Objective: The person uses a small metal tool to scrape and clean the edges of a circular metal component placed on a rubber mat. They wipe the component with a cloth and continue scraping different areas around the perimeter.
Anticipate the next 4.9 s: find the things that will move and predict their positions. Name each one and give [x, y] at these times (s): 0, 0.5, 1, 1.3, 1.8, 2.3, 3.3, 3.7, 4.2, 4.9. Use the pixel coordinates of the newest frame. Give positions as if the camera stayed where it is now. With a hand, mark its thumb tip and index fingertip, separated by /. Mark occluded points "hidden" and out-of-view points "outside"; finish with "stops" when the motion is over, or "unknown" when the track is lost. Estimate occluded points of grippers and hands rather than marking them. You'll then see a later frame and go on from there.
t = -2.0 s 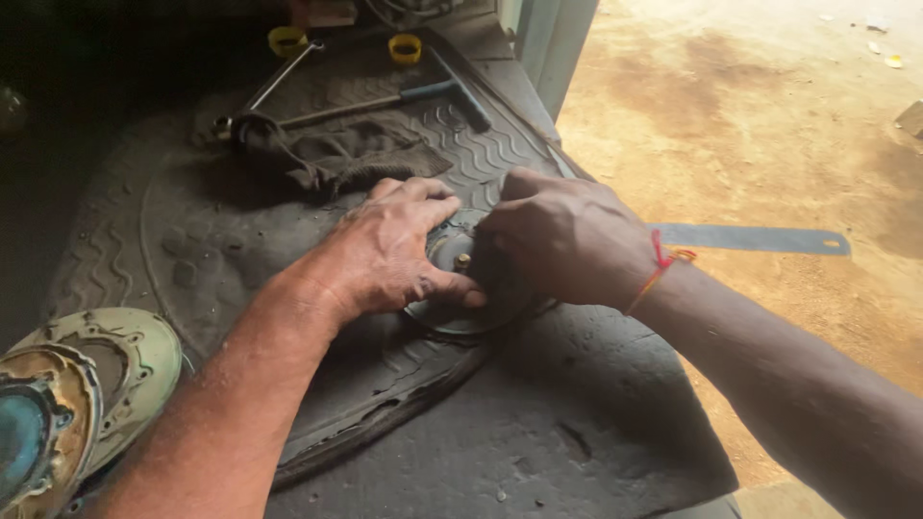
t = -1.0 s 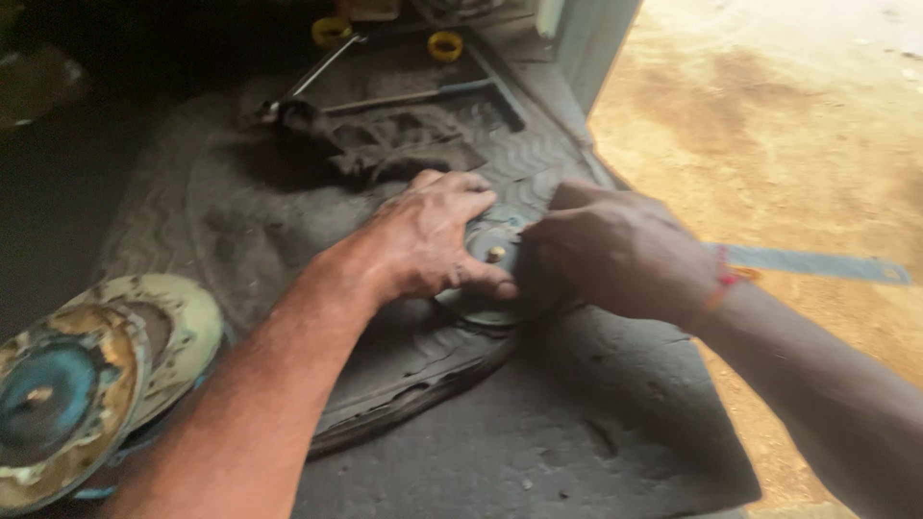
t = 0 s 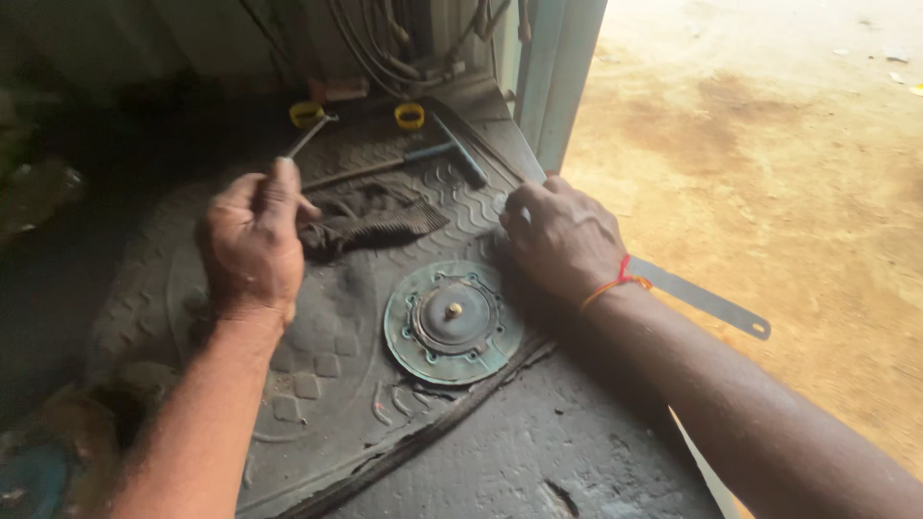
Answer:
round green metal plate with grey dome and brass stud: [453, 320] [453, 320] [445, 325] [442, 327] [436, 330] [316, 277] [316, 277] [309, 286] [431, 321] [436, 337]
flat metal hacksaw blade: [656, 277] [648, 266] [645, 263] [641, 260] [636, 250] [638, 259] [647, 259] [650, 262] [653, 265] [645, 260]
dark grey cloth rag: [363, 216] [359, 230] [501, 327] [511, 327] [446, 264] [523, 302] [236, 233] [265, 309] [386, 269] [487, 304]
left hand: [288, 163]/[305, 208] [349, 204]/[349, 193] [529, 343]/[530, 328] [509, 299]/[500, 282] [419, 227]/[414, 218] [513, 326]/[515, 303] [257, 180]/[242, 189] [320, 262]/[296, 236] [403, 237]/[389, 224] [504, 338]/[493, 278]
right hand: [506, 216]/[516, 218] [500, 220]/[510, 215] [496, 218]/[509, 215] [492, 221]/[506, 217] [479, 246]/[494, 219] [478, 239]/[490, 206] [480, 244]/[506, 221] [484, 238]/[508, 223] [490, 225]/[512, 213] [474, 235]/[500, 216]

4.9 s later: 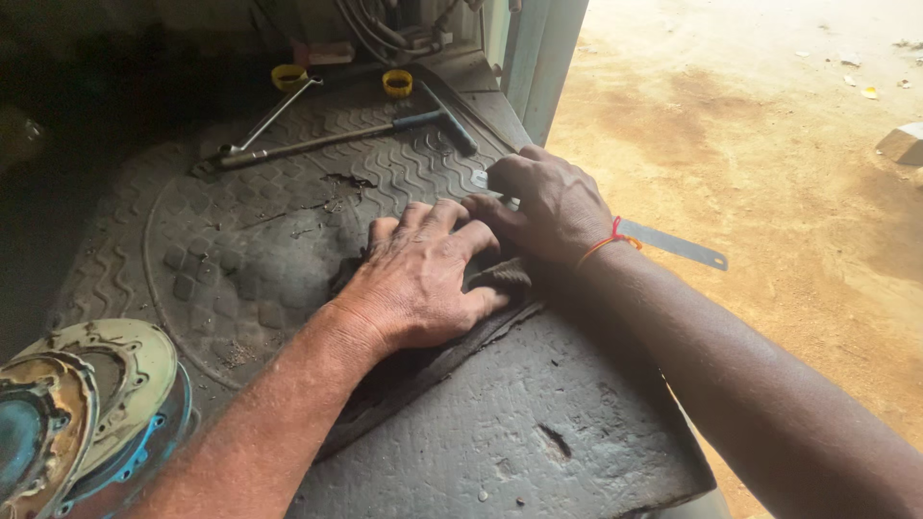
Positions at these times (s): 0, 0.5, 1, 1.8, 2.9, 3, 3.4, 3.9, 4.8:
round green metal plate with grey dome and brass stud: [432, 302] [434, 314] [426, 298] hidden [131, 256] [131, 256] [215, 219] [335, 217] [456, 284]
flat metal hacksaw blade: [637, 232] [638, 234] [634, 235] [599, 277] [611, 275] [608, 274] [624, 269] [532, 209] [655, 279]
dark grey cloth rag: [483, 271] [463, 242] [442, 230] [429, 262] [191, 178] [137, 195] [180, 281] [258, 284] [396, 304]
left hand: [499, 304]/[489, 247] [483, 265]/[458, 211] [422, 228]/[422, 211] [434, 280]/[449, 246] [129, 79]/[167, 43] [84, 104]/[119, 100] [214, 209]/[198, 207] [312, 207]/[310, 203] [425, 249]/[443, 235]
right hand: [470, 203]/[496, 187] [473, 201]/[498, 191] [479, 201]/[496, 192] [467, 331]/[443, 323] [485, 326]/[466, 308] [479, 327]/[463, 306] [483, 292]/[486, 279] [511, 213]/[532, 216] [515, 249]/[520, 243]

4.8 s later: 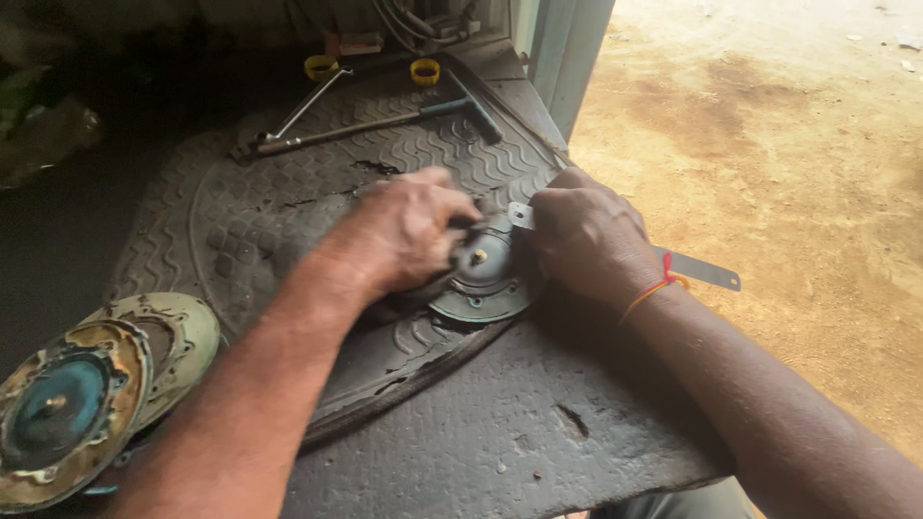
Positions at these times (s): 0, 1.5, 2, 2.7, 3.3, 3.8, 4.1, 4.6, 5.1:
round green metal plate with grey dome and brass stud: [482, 267] [475, 258] [497, 281] [457, 275] [457, 275] [457, 275] [457, 275] [457, 275] [475, 267]
flat metal hacksaw blade: [678, 264] [675, 258] [681, 261] [682, 264] [655, 250] [655, 248] [654, 247] [655, 247] [709, 269]
dark grey cloth rag: [425, 285] hidden [499, 232] [424, 253] [328, 224] [364, 261] [376, 231] [292, 187] [328, 217]
left hand: [453, 234]/[470, 221] [321, 183]/[339, 169] [487, 245]/[506, 212] [406, 268]/[407, 244] [312, 166]/[315, 150] [335, 282]/[346, 263] [363, 238]/[365, 213] [301, 198]/[293, 176] [441, 267]/[448, 249]
right hand: [540, 235]/[544, 229] [533, 228]/[545, 220] [540, 230]/[543, 221] [528, 234]/[543, 225] [501, 282]/[509, 255] [505, 280]/[508, 253] [503, 280]/[506, 250] [506, 278]/[512, 252] [566, 180]/[584, 185]

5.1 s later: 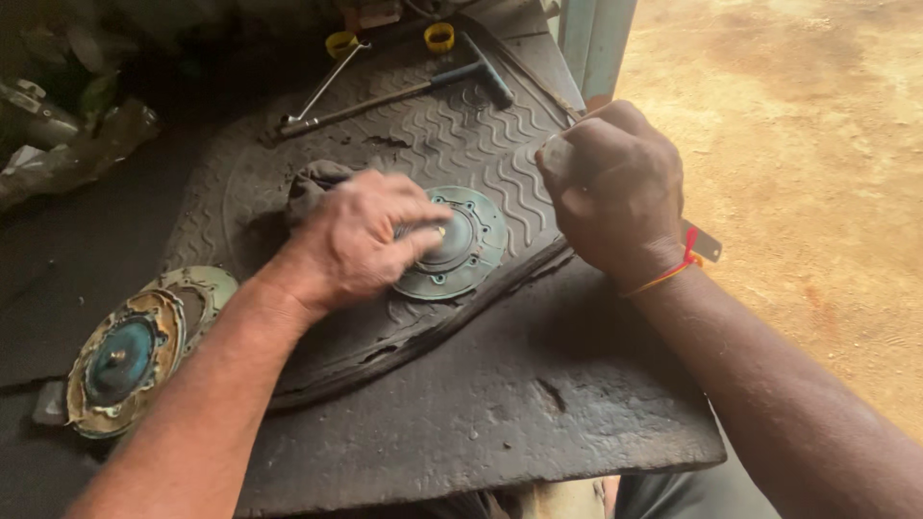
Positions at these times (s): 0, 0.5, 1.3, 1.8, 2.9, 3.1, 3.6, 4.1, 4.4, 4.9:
round green metal plate with grey dome and brass stud: [447, 242] [443, 228] [443, 228] [436, 228] [443, 232] [439, 235] [426, 235] [423, 236] [430, 234] [437, 240]
flat metal hacksaw blade: [697, 241] [690, 243] [688, 211] [647, 216] [638, 219] [642, 224] [612, 192] [581, 145] [591, 141] [684, 252]
left hand: [421, 243]/[432, 225] [435, 219]/[422, 216] [466, 278]/[452, 198] [440, 248]/[453, 210] [450, 227]/[444, 222] [453, 235]/[445, 219] [437, 276]/[441, 208] [438, 279]/[441, 208] [437, 270]/[445, 209] [450, 224]/[431, 219]
right hand: [538, 150]/[559, 154] [534, 161]/[562, 157] [532, 208]/[537, 202] [506, 255]/[502, 240] [502, 252]/[496, 236] [501, 247]/[497, 238] [499, 235]/[471, 221] [467, 223]/[452, 219] [486, 213]/[467, 211] [533, 233]/[527, 228]

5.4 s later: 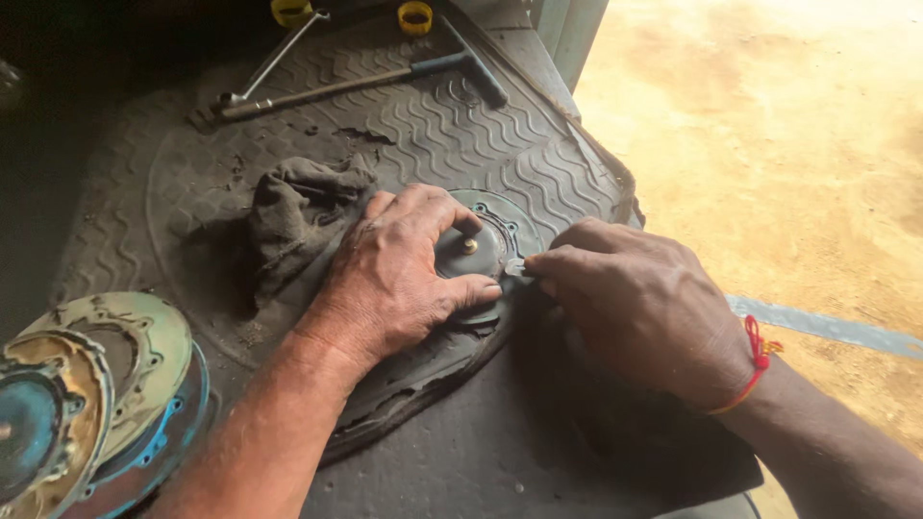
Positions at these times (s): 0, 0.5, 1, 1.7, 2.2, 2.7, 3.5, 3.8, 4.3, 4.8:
flat metal hacksaw blade: [747, 308] [729, 305] [725, 303] [727, 310] [715, 303] [713, 291] [721, 302] [724, 305] [717, 284] [723, 306]
left hand: [489, 295]/[466, 232] [492, 299]/[479, 220] [498, 292]/[478, 220] [497, 292]/[478, 218] stops
right hand: [574, 311]/[539, 270] [554, 292]/[530, 266] [555, 288]/[524, 257] [551, 269]/[532, 257] [536, 271]/[518, 255] [540, 265]/[520, 248] [542, 264]/[527, 254] [548, 269]/[529, 256] [555, 268]/[530, 252] [538, 257]/[521, 245]

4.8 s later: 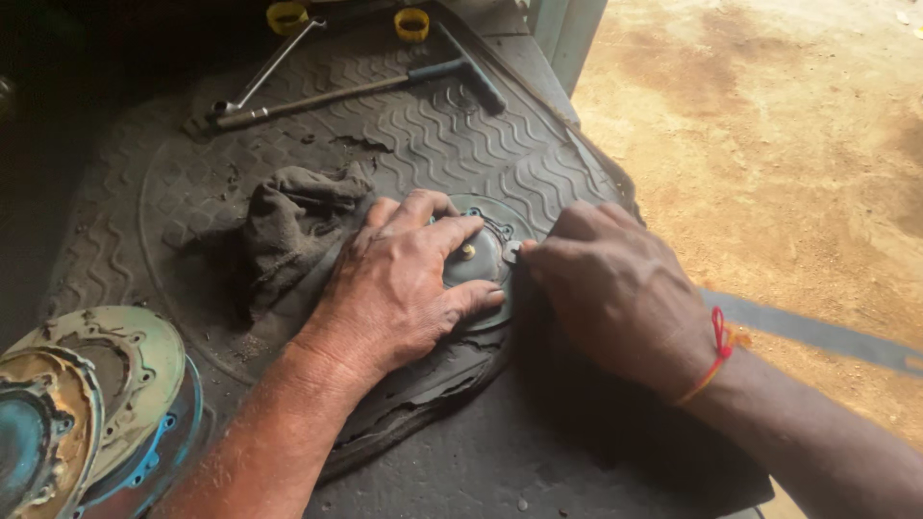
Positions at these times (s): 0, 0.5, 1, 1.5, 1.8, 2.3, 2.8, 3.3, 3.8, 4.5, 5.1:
flat metal hacksaw blade: [724, 307] [709, 290] [710, 283] [717, 306] [718, 303] [691, 274] [717, 298] [697, 278] [716, 294] [722, 305] [710, 282]
right hand: [536, 260]/[518, 248] [544, 264]/[520, 258] [535, 265]/[522, 262] [517, 248]/[507, 246] [522, 252]/[509, 249] [516, 253]/[518, 257] [513, 252]/[500, 245] [528, 253]/[525, 259] [509, 254]/[508, 263] [551, 280]/[535, 267] [538, 262]/[525, 255]

